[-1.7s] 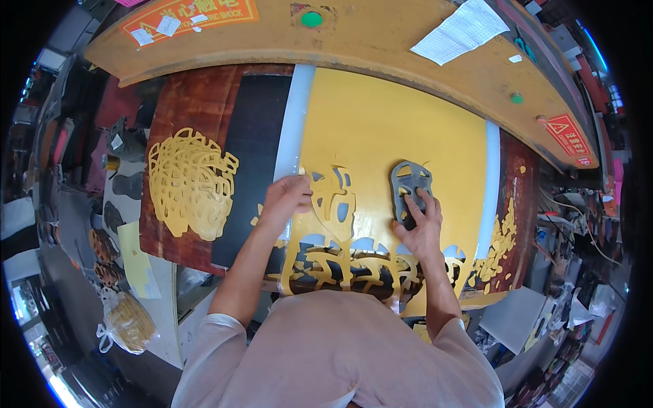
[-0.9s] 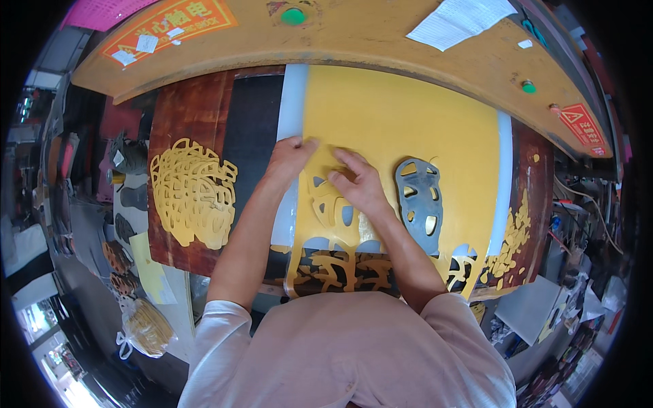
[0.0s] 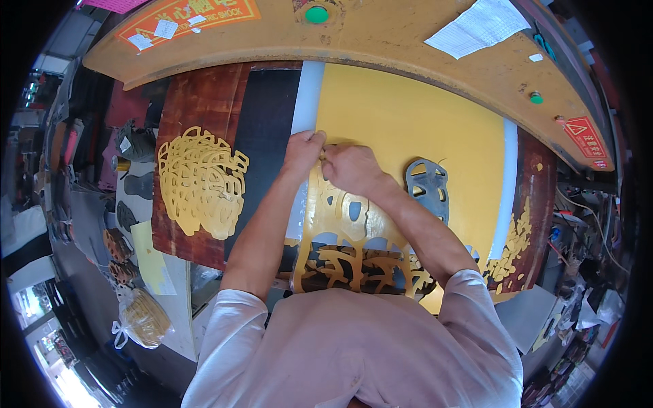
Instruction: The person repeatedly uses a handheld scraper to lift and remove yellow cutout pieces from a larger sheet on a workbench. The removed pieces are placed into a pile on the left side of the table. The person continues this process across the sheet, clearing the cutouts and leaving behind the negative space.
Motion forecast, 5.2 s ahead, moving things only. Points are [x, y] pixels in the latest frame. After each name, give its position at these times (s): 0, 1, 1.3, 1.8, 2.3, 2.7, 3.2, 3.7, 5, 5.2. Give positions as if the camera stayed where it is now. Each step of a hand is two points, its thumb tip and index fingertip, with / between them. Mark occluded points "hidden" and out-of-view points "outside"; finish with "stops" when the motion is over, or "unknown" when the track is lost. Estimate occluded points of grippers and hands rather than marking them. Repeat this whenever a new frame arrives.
yellow cutout shoe upper: [340, 204] [342, 201] [342, 208] [342, 210] [339, 205] [345, 221] [358, 228] [351, 226] [345, 230] [344, 227]
large yellow sheet: [398, 163] [401, 171] [398, 169] [398, 166] [402, 176] [395, 172] [395, 196] stops
left hand: [322, 134]/[325, 143] [328, 142]/[326, 154] [323, 141]/[320, 154] [322, 133]/[321, 144] [323, 141]/[321, 153] [325, 133]/[320, 147] [349, 199]/[351, 186] [347, 206]/[352, 200] [324, 214]/[327, 219] [336, 222]/[336, 220]
right hand: [328, 166]/[333, 162] [313, 170]/[317, 170] [319, 169]/[332, 173] [320, 169]/[328, 166] [309, 170]/[322, 168] [333, 195]/[338, 193] [366, 220]/[354, 204] [371, 216]/[355, 192] [331, 218]/[337, 226] [350, 229]/[360, 242]

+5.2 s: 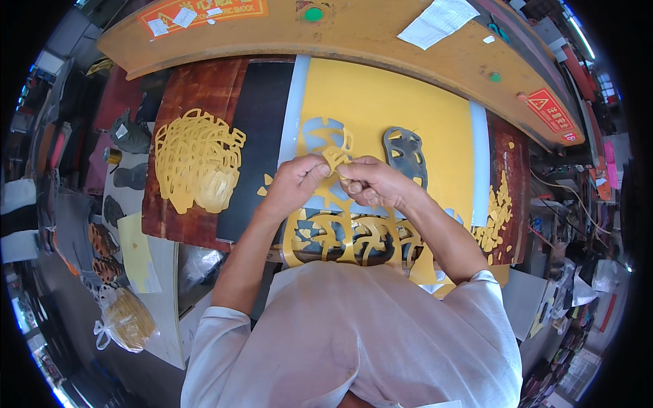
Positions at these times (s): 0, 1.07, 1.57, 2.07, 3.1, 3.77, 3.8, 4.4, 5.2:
dark metal cutting die: [406, 160] [406, 160] [406, 160] [406, 160] [406, 160] [406, 160] [406, 160] [406, 160] [429, 162]
yellow cutout shoe upper: [334, 168] [324, 178] [321, 186] [299, 150] [295, 155] [305, 195] [301, 198] [208, 165] [200, 165]
left hand: [325, 168]/[324, 171] [323, 177]/[317, 167] [324, 178]/[324, 173] [280, 124]/[285, 117] [261, 128]/[268, 121] [294, 182]/[282, 165] [288, 177]/[276, 157] [201, 178]/[188, 161] [352, 202]/[355, 188]
right hand: [339, 169]/[349, 183] [333, 182]/[324, 168] [337, 180]/[326, 173] [342, 192]/[345, 182] [341, 162]/[334, 140] [329, 234]/[317, 214] [323, 235]/[310, 215] [319, 243]/[311, 232] [415, 183]/[427, 166]

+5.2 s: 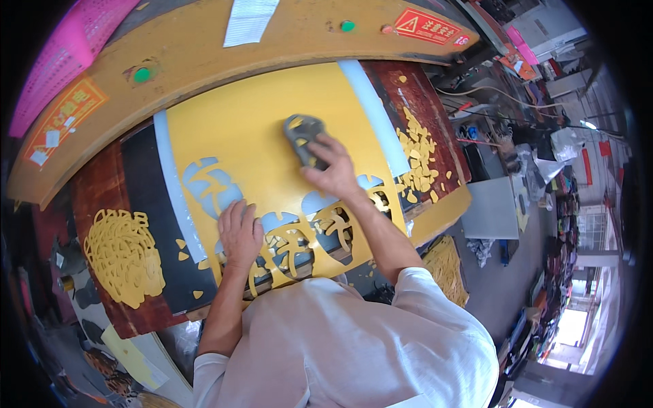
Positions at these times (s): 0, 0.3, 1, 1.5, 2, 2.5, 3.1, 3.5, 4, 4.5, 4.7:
dark metal cutting die: [308, 142] [414, 154] [430, 168] [425, 169] [322, 144] [309, 133] [253, 161] stops
large yellow sheet: [278, 168] [278, 168] [278, 168] [278, 168] [278, 168] [278, 168] [278, 168] [274, 140] [271, 133] [277, 140] [281, 139]
red-brown sliding press table with cutting mat: [265, 178] [265, 178] [265, 178] [265, 178] [265, 178] [265, 178] [265, 178] [259, 158] [255, 150] stops
left hand: [255, 220]/[251, 205] [250, 214]/[246, 199] [249, 219]/[245, 204] [252, 217]/[248, 202] [282, 144]/[274, 122] [284, 233]/[286, 229] [202, 283]/[201, 275] [189, 217]/[192, 218] [172, 166]/[174, 178] [171, 171]/[168, 173] [169, 168]/[167, 171]
right hand: [307, 169]/[313, 144] [437, 148]/[416, 138] [448, 187]/[428, 165] [444, 167]/[427, 163] [360, 155]/[340, 136] [330, 159]/[321, 134] [292, 159]/[292, 144] [344, 129]/[342, 128] [356, 74]/[368, 65] [313, 126]/[315, 124] [312, 123]/[314, 120]

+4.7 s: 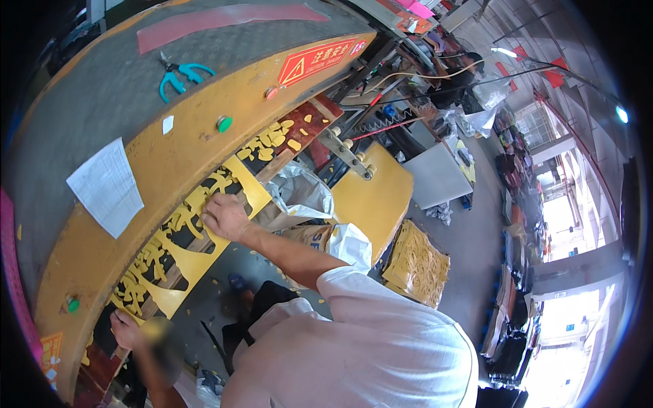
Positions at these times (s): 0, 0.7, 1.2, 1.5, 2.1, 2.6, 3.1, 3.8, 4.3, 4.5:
dark metal cutting die: [174, 285] [174, 285] [171, 285] [170, 260] [172, 253] [167, 276] [170, 296] stops
yellow cutout shoe upper: hidden hidden hidden [174, 261] [164, 358] [166, 345] [205, 380] [208, 369] [193, 394] [144, 403]
large yellow sheet: [189, 245] [186, 277] stops
red-brown sliding press table with cutting mat: [184, 240] [166, 305] stops
left hand: [118, 308]/[118, 309] [168, 392]/[169, 389] [206, 319]/[208, 322] [217, 306]/[201, 301] [168, 391]/[182, 391] [159, 365]/[152, 361] [181, 380]/[178, 363] [186, 366]/[187, 355] [172, 395]/[171, 382] [122, 401]/[119, 396]
right hand: [206, 217]/[208, 213] [199, 331]/[193, 306] [185, 299]/[165, 273] [168, 259]/[161, 245] [176, 248]/[167, 242] [186, 291]/[169, 264] [175, 362]/[166, 352] [195, 344]/[193, 341] [209, 352]/[210, 350] [235, 365]/[222, 355]

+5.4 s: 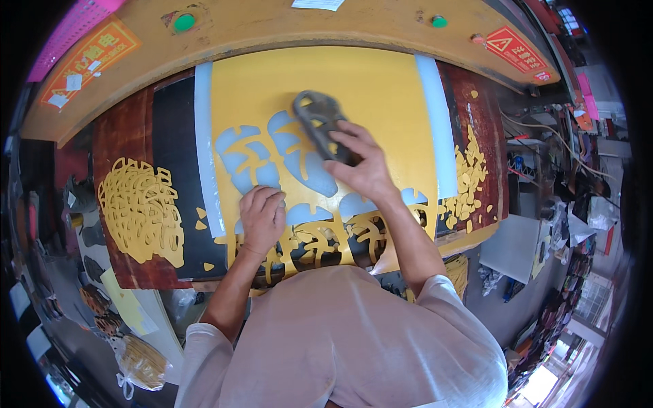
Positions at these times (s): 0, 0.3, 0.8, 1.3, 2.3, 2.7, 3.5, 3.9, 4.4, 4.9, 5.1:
dark metal cutting die: [325, 130] [360, 134] [359, 143] [353, 105] [340, 110] [348, 111] hidden hidden hidden [358, 143] [358, 143]
large yellow sheet: [321, 155] [321, 155] [327, 178] [319, 159] [310, 164] [318, 166] [331, 155] [332, 149] [340, 162] [330, 168] [330, 168]
red-brown sliding press table with cutting mat: [303, 158] [303, 158] [314, 181] [316, 159] [297, 167] [305, 170] [345, 144] [350, 138] [346, 157] [308, 172] [308, 172]
left hand: [277, 206]/[282, 196] [279, 206]/[283, 197] [276, 203]/[279, 195] [314, 200]/[308, 196] [314, 210]/[306, 209] [321, 210]/[312, 209] [296, 158]/[286, 158] [294, 158]/[282, 158] [327, 189]/[319, 185] [367, 208]/[366, 205] [366, 216]/[361, 216]
right hand: [328, 167]/[331, 137] [357, 169]/[361, 146] [389, 154]/[393, 141] [385, 150]/[383, 144] [350, 136]/[366, 125] [364, 138]/[376, 124] [403, 148]/[415, 133] [383, 153]/[389, 154] [413, 175]/[415, 169] [353, 178]/[360, 145] [357, 175]/[360, 143]

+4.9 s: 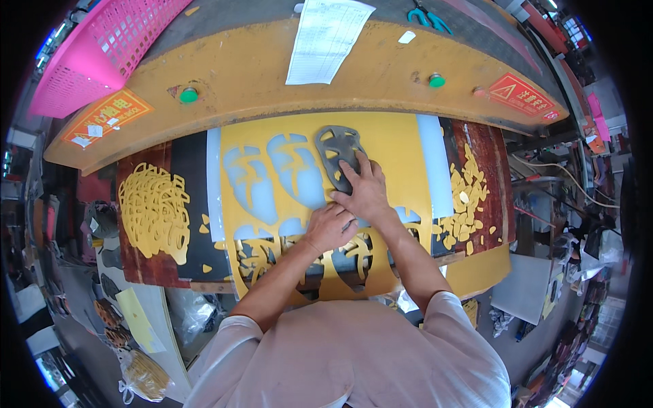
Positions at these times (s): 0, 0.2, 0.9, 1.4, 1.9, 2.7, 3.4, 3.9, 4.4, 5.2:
dark metal cutting die: [341, 158] [339, 158] [365, 145] [369, 151] [337, 156] [341, 170] [341, 170] [341, 170] [341, 170] [389, 138]
yellow cutout shoe upper: hidden hidden [300, 155] [240, 235] [247, 229] [257, 249] [264, 254] [263, 260] [151, 219] [156, 206]
left hand: [353, 221]/[352, 217] [352, 228]/[347, 228] [289, 194]/[291, 203] [214, 242]/[219, 248] [231, 220]/[222, 198] [252, 234]/[261, 239] [260, 225]/[267, 228] [257, 233]/[265, 246] [148, 203]/[137, 199] [303, 221]/[302, 203]
right hand: [339, 192]/[346, 161] [341, 188]/[344, 159] [372, 142]/[367, 138] [378, 147]/[372, 139] [334, 189]/[336, 167] [264, 241]/[267, 236] [273, 227]/[271, 221] [270, 247]/[265, 238] [340, 223]/[342, 201] [382, 171]/[388, 145]

